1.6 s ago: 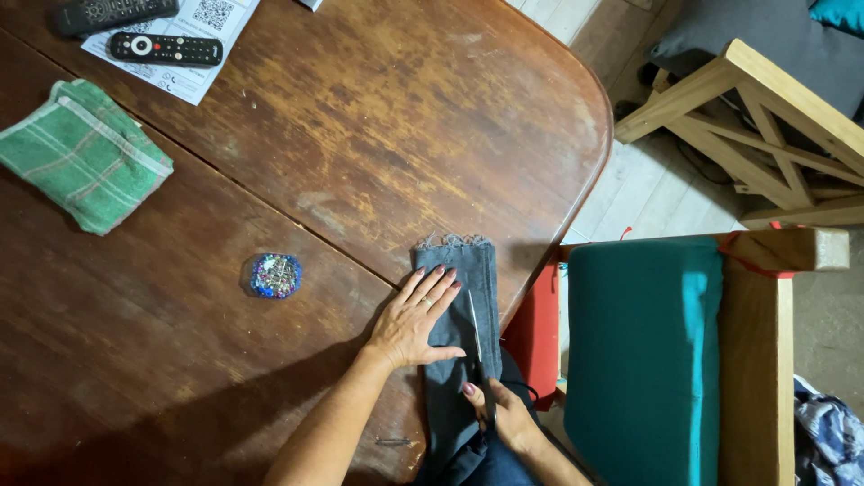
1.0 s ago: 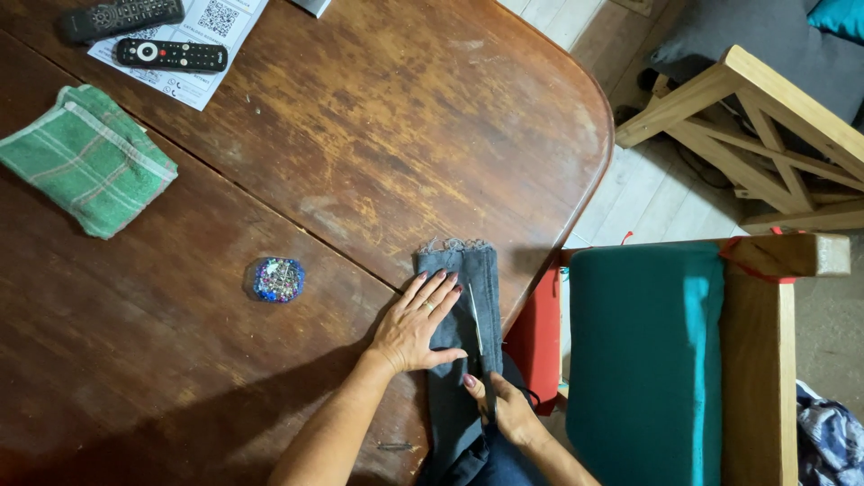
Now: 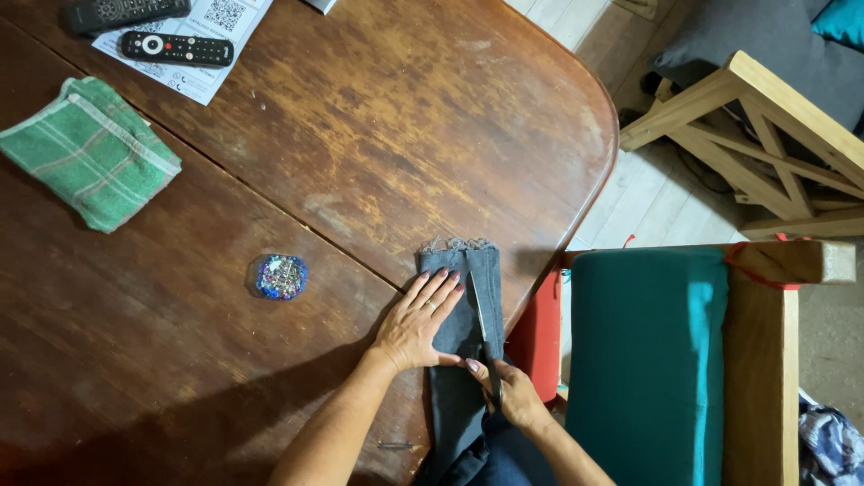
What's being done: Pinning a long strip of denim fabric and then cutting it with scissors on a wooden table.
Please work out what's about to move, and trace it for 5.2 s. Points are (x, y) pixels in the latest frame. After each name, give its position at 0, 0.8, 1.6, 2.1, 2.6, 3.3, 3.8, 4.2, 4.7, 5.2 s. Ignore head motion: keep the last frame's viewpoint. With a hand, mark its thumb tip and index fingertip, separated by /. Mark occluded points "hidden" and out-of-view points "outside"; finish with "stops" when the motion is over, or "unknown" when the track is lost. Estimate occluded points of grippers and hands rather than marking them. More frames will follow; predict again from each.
black-handled scissors: (487, 351) (486, 342) (486, 344) (486, 334) (485, 325) (482, 314) (476, 307) (468, 302) (465, 303) (461, 287)
long pinned denim strip: (462, 343) (461, 340) (457, 344) (458, 343) (457, 338) (452, 335) (449, 337) (441, 337) stops
left hand: (465, 361)/(461, 285) (469, 361)/(460, 284) (453, 264)/(450, 251) (463, 256)/(453, 238) (461, 250)/(448, 232) (459, 248)/(448, 230) (451, 246)/(437, 230) (439, 245)/(428, 229) (438, 242)/(423, 226) (435, 240)/(419, 225)
right hand: (469, 362)/(483, 389) (467, 353)/(482, 376) (471, 362)/(478, 377) (464, 353)/(479, 362) (469, 346)/(476, 358) (458, 335)/(482, 340) (461, 328)/(481, 356) (454, 328)/(472, 338) (454, 327)/(468, 344) (447, 308)/(467, 326)

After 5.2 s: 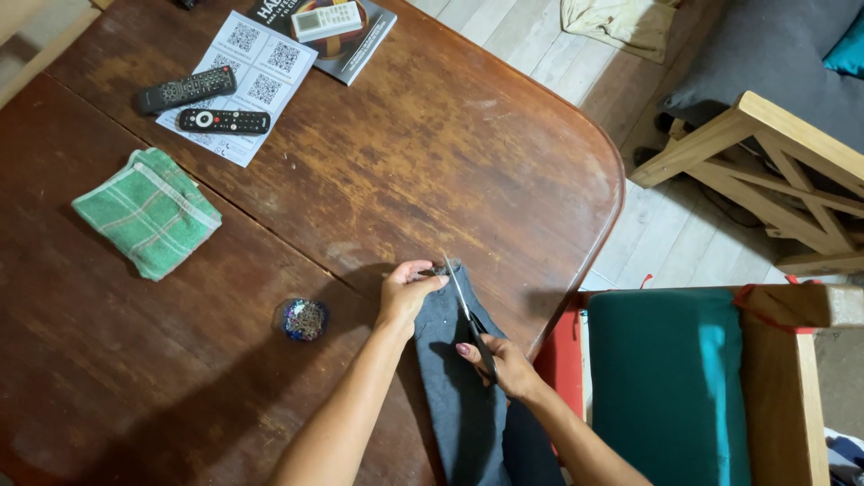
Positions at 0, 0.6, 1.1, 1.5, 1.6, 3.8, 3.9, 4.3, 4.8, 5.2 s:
black-handled scissors: (473, 325) (515, 312) (528, 319) (581, 338) (591, 347) hidden (576, 367) (557, 364) (526, 401) (529, 412)
long pinned denim strip: (452, 371) (454, 368) (455, 371) (454, 377) (454, 377) (446, 253) (443, 246) (432, 229) (436, 243) (447, 240)
narrow denim offcut: hidden (479, 315) (494, 310) (545, 328) (565, 344) (299, 440) stops
left hand: (447, 281)/(433, 266) (428, 288)/(427, 275) (468, 334)/(453, 289) (452, 323)/(434, 269) (408, 298)/(373, 263) (455, 200)/(429, 154) (449, 187)/(426, 142) (438, 158)/(414, 115) (487, 308)/(466, 264) (483, 313)/(472, 268)
right hand: (459, 347)/(479, 364) (497, 341)/(528, 338) (524, 344)/(530, 350) (559, 359)/(562, 365) (571, 373)/(579, 391) unknown

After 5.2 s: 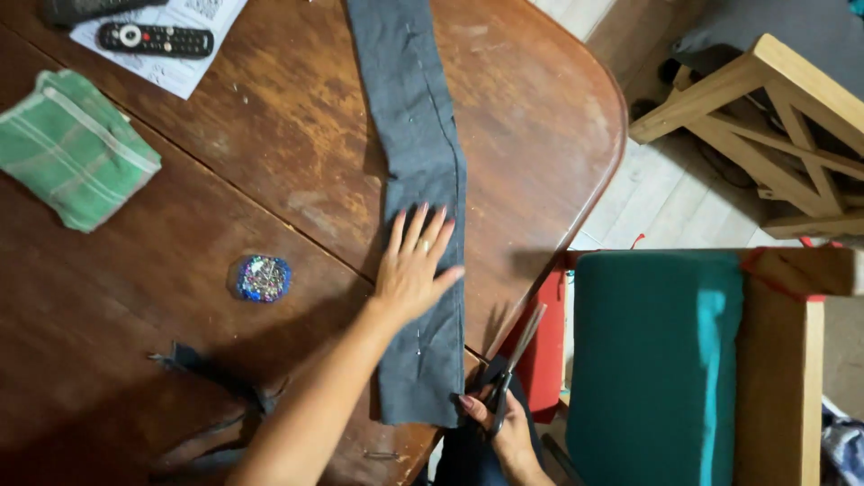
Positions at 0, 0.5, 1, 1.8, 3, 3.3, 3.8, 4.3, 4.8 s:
black-handled scissors: (508, 374) (491, 443) (474, 441) (470, 413) (473, 419) (469, 393) (471, 392) (466, 383) (466, 384)
long pinned denim strip: (424, 189) (411, 214) (411, 221) (414, 231) (416, 231) (416, 230) (416, 229) (416, 246) (416, 250)
left hand: (462, 271)/(452, 221) (466, 409)/(455, 344) (458, 453)/(450, 392) (455, 455)/(458, 412) (444, 451)/(457, 413) (447, 459)/(455, 415) (439, 462)/(455, 416) outside/(452, 443) outside/(451, 447)
right hand: (465, 397)/(478, 398) (472, 468)/(476, 476) (459, 466)/(461, 482) (453, 429)/(446, 425) (457, 435)/(453, 440) (452, 412)/(450, 423) (455, 410)/(467, 436) (452, 404)/(446, 412) (450, 405)/(454, 426)

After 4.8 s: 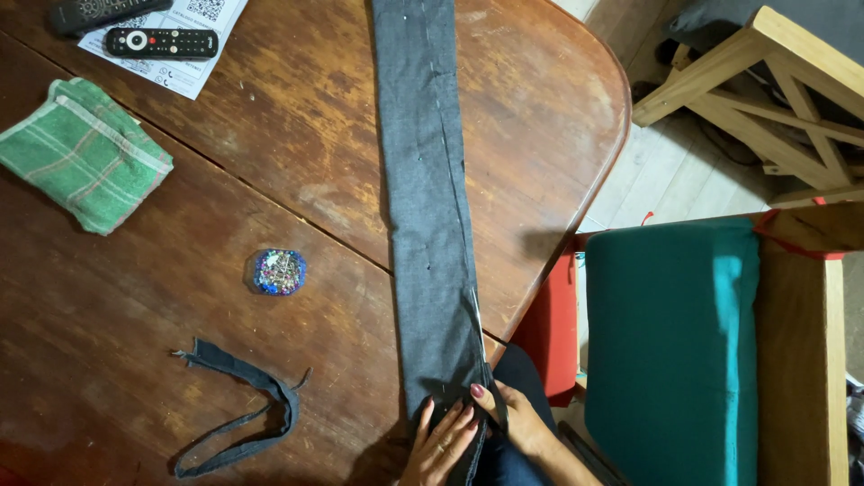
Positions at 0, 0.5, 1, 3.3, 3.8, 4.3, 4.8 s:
black-handled scissors: (486, 366) (486, 363) (485, 363) (480, 357) (479, 361) (479, 376) (476, 390)
long pinned denim strip: (431, 235) (430, 244) (431, 253) hidden hidden hidden (430, 316)
left hand: (467, 473)/(475, 426) (463, 470)/(471, 440) (462, 483)/(468, 447) unknown
right hand: (472, 386)/(476, 407) (472, 383)/(470, 403) (469, 383)/(475, 412) (467, 375)/(465, 395) (466, 376)/(454, 382) (464, 392)/(453, 398) (461, 407)/(463, 428)

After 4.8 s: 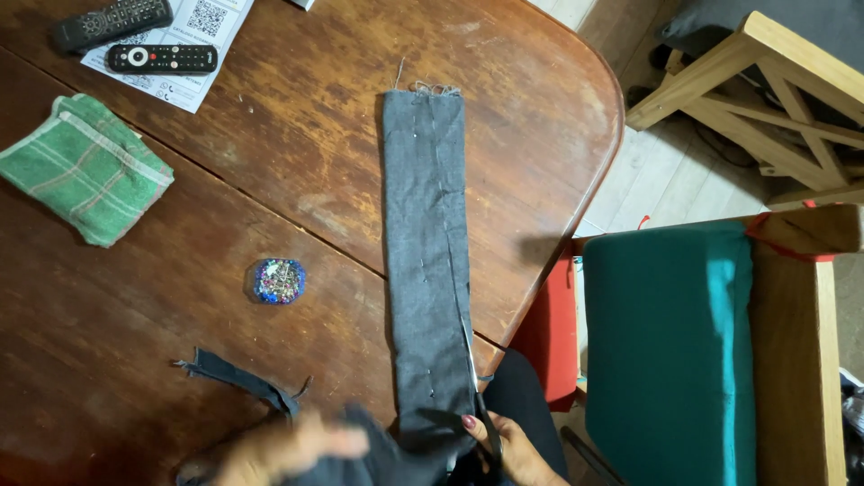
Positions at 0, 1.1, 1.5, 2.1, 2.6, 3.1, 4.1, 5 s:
black-handled scissors: (478, 397) (488, 401) (490, 404) (493, 403) (493, 401) (493, 401) (493, 393) (495, 386)
long pinned denim strip: (431, 324) (444, 313) (447, 316) (453, 323) (458, 329) (461, 333) (463, 339) (465, 348)
left hand: (365, 437)/(379, 437) (470, 367)/(464, 323) (473, 373)/(468, 327) (477, 385)/(471, 337) (478, 393)/(475, 344) (479, 398)/(478, 351) (479, 408)/(479, 359) (476, 426)/(480, 375)
right hand: (463, 414)/(466, 435) (472, 421)/(478, 439) (477, 429)/(484, 443) (477, 425)/(477, 434) (477, 423)/(482, 438) (476, 421)/(476, 431) (474, 410)/(465, 416) (477, 399)/(466, 391)

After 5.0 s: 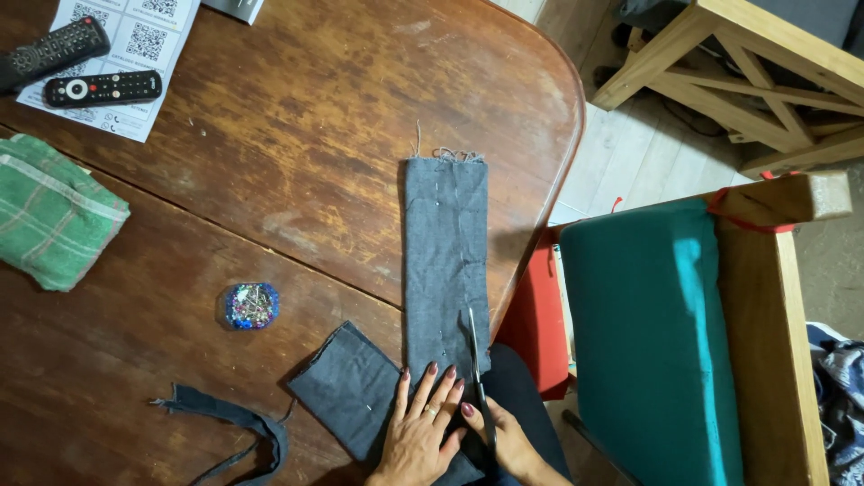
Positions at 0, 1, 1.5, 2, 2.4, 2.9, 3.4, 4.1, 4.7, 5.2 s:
long pinned denim strip: (445, 354) (448, 365) (447, 366) (455, 359) (456, 359) (455, 358) (455, 359) (462, 368) stops
left hand: (464, 431)/(462, 380) (464, 454)/(465, 402) (461, 460)/(463, 403) (466, 388)/(471, 360) (473, 295)/(477, 258) (472, 295)/(474, 258) (472, 297)/(474, 258) (482, 332)/(482, 291) stops
right hand: (464, 403)/(454, 395) (463, 406)/(454, 395) (463, 403)/(455, 401) (468, 414)/(459, 413) (464, 405)/(461, 407) (462, 399)/(465, 408) (463, 391)/(474, 405) (470, 406)/(469, 414) (473, 399)/(480, 417) (472, 402)/(478, 417)

